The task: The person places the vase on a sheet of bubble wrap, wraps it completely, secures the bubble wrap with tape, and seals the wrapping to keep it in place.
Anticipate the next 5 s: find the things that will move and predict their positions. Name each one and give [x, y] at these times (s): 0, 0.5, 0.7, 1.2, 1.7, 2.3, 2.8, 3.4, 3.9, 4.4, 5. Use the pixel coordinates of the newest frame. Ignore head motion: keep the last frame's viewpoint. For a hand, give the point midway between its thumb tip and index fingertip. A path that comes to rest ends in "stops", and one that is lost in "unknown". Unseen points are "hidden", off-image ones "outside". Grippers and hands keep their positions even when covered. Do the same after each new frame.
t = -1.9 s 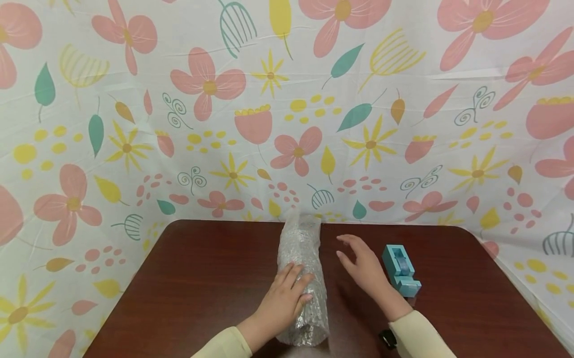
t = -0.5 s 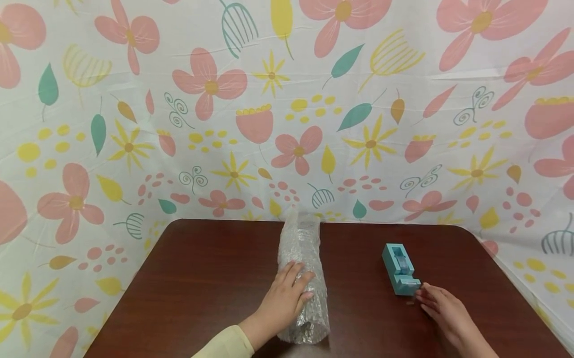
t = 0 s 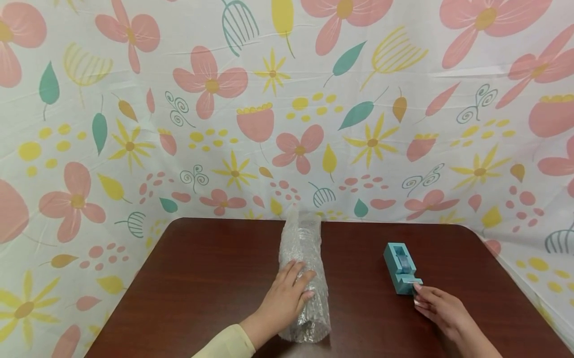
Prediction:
piece of clear tape: hidden hidden hidden hidden hidden hidden hidden hidden [405, 299] [403, 299] [391, 277]
right hand: [420, 287] [422, 287] [422, 287] [423, 290] [421, 289] [421, 291] [419, 293] [422, 292] [416, 300] [417, 300] [403, 283]

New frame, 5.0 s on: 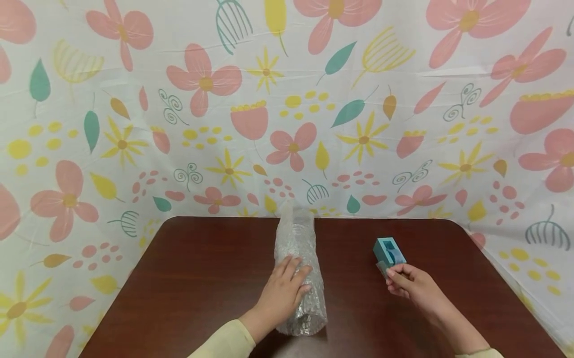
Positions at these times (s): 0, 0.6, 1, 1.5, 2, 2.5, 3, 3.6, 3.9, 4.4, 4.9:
piece of clear tape: [383, 270] [337, 257] [305, 240] [291, 236] [281, 232] [292, 239] [292, 239] hidden hidden hidden hidden
right hand: [394, 275] [349, 260] [315, 244] [302, 238] [294, 234] [307, 239] [307, 240] [314, 243] [312, 244] [318, 245] [316, 247]

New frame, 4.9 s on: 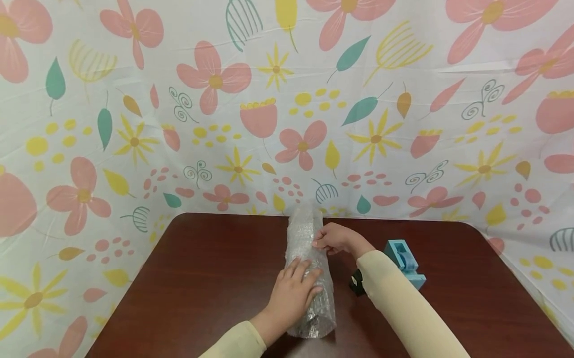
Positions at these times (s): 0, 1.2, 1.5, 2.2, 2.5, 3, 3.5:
left hand: [331, 280] [329, 281] [329, 281] [328, 281] [329, 281] [327, 275] [318, 268]
right hand: [324, 248] [324, 250] [325, 250] [330, 248] [330, 250] [328, 250] [339, 264]

